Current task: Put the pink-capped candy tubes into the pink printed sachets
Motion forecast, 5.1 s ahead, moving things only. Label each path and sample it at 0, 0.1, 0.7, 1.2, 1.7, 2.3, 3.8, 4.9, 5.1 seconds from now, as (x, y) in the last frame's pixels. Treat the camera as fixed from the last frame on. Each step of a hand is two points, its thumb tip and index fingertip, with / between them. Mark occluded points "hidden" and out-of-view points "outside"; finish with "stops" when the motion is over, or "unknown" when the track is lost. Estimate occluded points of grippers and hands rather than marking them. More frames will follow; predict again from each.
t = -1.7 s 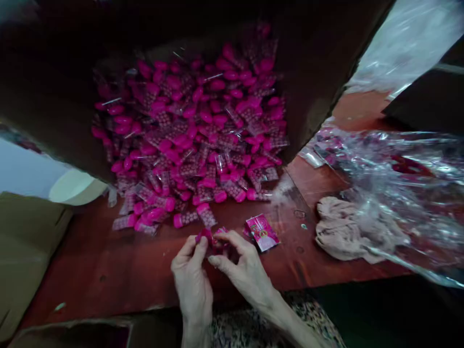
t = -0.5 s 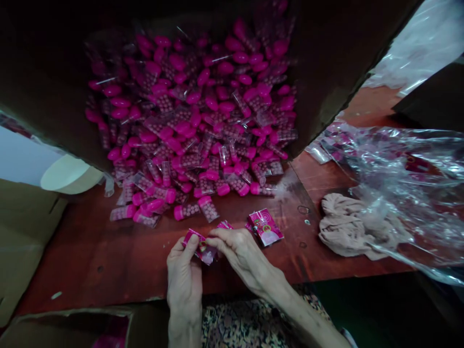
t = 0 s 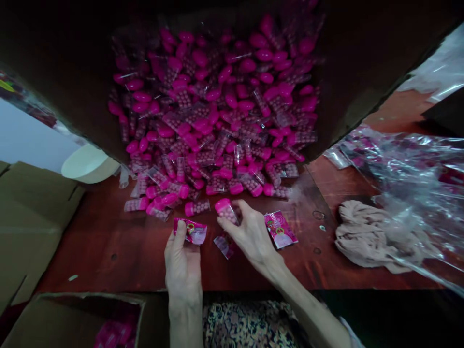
pink printed sachet: (190, 231) (189, 228) (207, 226) (207, 215) (221, 223) (223, 215) (225, 218) (220, 214) (219, 216)
pink-capped candy tube: (226, 212) (229, 224) (230, 238) (232, 232) (235, 236) (239, 238) (244, 238) (234, 239) (232, 240)
left hand: (185, 219)/(186, 220) (182, 218)/(182, 221) (201, 214)/(203, 219) (217, 219)/(217, 223) (231, 224)/(222, 215) (236, 225)/(233, 221) (240, 229)/(241, 229) (215, 224)/(233, 226) (218, 225)/(232, 225)
right hand: (221, 219)/(226, 210) (221, 230)/(227, 221) (221, 246)/(221, 230) (225, 240)/(228, 217) (234, 245)/(236, 218) (229, 244)/(229, 236) (234, 247)/(234, 238) (236, 245)/(233, 261) (236, 243)/(231, 258)

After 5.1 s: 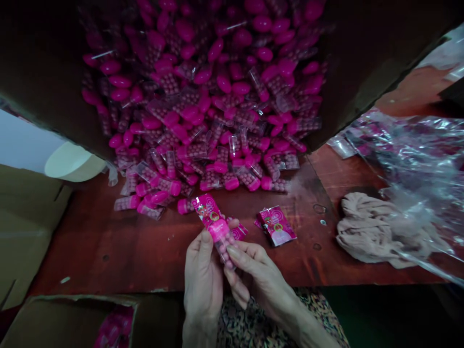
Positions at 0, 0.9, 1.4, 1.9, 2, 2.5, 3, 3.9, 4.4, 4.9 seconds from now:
pink printed sachet: (210, 216) (205, 219) (206, 220) (212, 222) (207, 221) (209, 228) (211, 223) (214, 224) (220, 229) (218, 234)
right hand: (229, 246)/(224, 261) (220, 253)/(220, 268) (224, 250)/(226, 270) (226, 255)/(226, 274) (222, 256)/(223, 272) (222, 258)/(222, 269) (222, 251)/(224, 271) (221, 249)/(226, 270) (221, 261)/(226, 265) (215, 260)/(222, 269)

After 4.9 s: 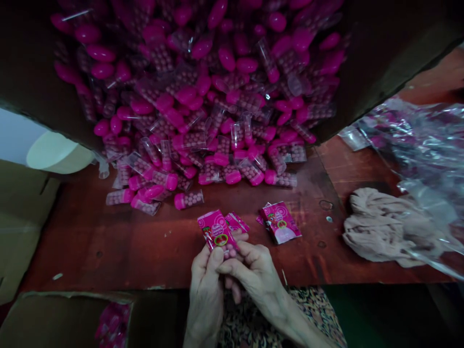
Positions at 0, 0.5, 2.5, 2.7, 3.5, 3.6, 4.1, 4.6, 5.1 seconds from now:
pink printed sachet: hidden hidden (228, 235) (228, 235) (228, 235) (228, 235) (219, 228) (216, 236) (237, 245)
crumpled beige cloth: (381, 227) (381, 227) (381, 227) (392, 223) (397, 229) (403, 232) (398, 233) stops
right hand: (215, 261)/(222, 269) (217, 267)/(221, 272) (354, 239)/(344, 225) (374, 229)/(370, 218) (413, 237)/(399, 242) (436, 249)/(410, 245) (316, 253)/(308, 251) (299, 254)/(289, 256) (241, 251)/(245, 268)

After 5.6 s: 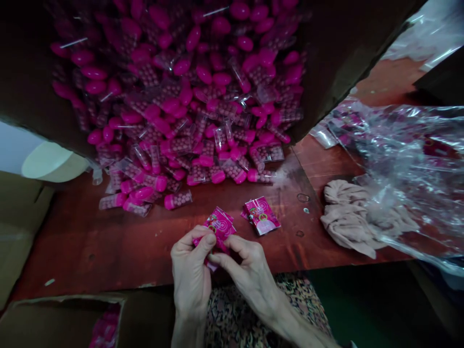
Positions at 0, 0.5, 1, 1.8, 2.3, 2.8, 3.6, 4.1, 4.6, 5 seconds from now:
pink printed sachet: (210, 246) (212, 247) (205, 252) (212, 237) (198, 234) (193, 223) (181, 216) (175, 205) (184, 197) (186, 188)
pink-capped candy tube: hidden hidden hidden hidden hidden hidden hidden (215, 183) (209, 214) (210, 216)
left hand: (217, 233)/(212, 241) (208, 227)/(204, 235) (204, 228)/(199, 238) (211, 227)/(213, 225) (195, 223)/(195, 222) (188, 215)/(187, 210) (175, 213)/(172, 206) (170, 202)/(166, 195) (178, 193)/(179, 185) (185, 184)/(195, 185)
right hand: (210, 255)/(213, 256) (218, 239)/(217, 256) (208, 259)/(214, 254) (224, 238)/(217, 241) (252, 179)/(240, 170) (224, 184)/(222, 167) (208, 179)/(221, 174) (209, 188)/(218, 192) (204, 212)/(209, 226) (209, 211)/(208, 224)

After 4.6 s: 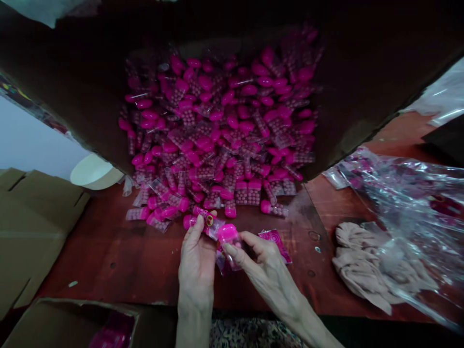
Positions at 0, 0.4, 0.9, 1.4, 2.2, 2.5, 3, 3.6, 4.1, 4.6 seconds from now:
pink printed sachet: (209, 223) (214, 217) (219, 220) (228, 224) (223, 216) (218, 221) (217, 226) (229, 231) (208, 237) hidden
pink-capped candy tube: (231, 244) (232, 245) (235, 250) (240, 248) (237, 242) (233, 242) (230, 246) (237, 248) (218, 252) hidden
left hand: (203, 218)/(206, 213) (215, 215)/(220, 216) (228, 225)/(236, 217) (239, 235)/(249, 230) (224, 229)/(239, 225) (217, 227)/(235, 223) (220, 231)/(235, 224) (228, 236)/(245, 231) (205, 244)/(220, 243) (175, 271)/(178, 257)
right hand: (229, 242)/(229, 255) (232, 241)/(228, 252) (235, 244)/(225, 246) (239, 246)/(232, 246) (237, 249)/(234, 265) (233, 247)/(231, 266) (227, 254)/(224, 270) (230, 254)/(227, 266) (222, 268)/(225, 275) (346, 269)/(349, 257)

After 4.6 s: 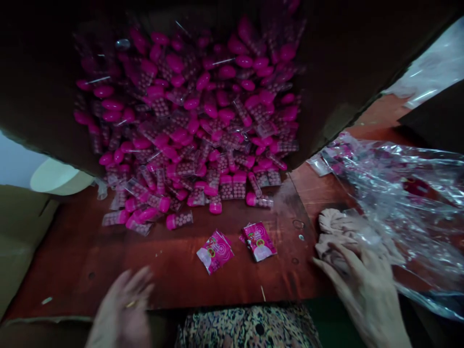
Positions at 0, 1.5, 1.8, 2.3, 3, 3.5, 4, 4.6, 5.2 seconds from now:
pink printed sachet: (214, 252) (219, 254) (217, 253) (209, 256) (208, 262) (204, 261) (203, 262) (193, 260) (179, 254)
left hand: (152, 282)/(156, 265) (211, 247)/(208, 255) (205, 247)/(207, 256) (200, 258)/(197, 258) (209, 252)/(206, 251) (206, 255)/(205, 258) (205, 252)/(202, 254) (193, 249)/(191, 251) (186, 253)/(184, 251)
right hand: (325, 257)/(329, 243) (238, 253)/(233, 258) (226, 264)/(220, 272) (215, 266)/(217, 252) (205, 280)/(210, 273) (213, 265)/(215, 285) (210, 266)/(209, 278) (200, 267)/(203, 254) (194, 261)/(195, 260)

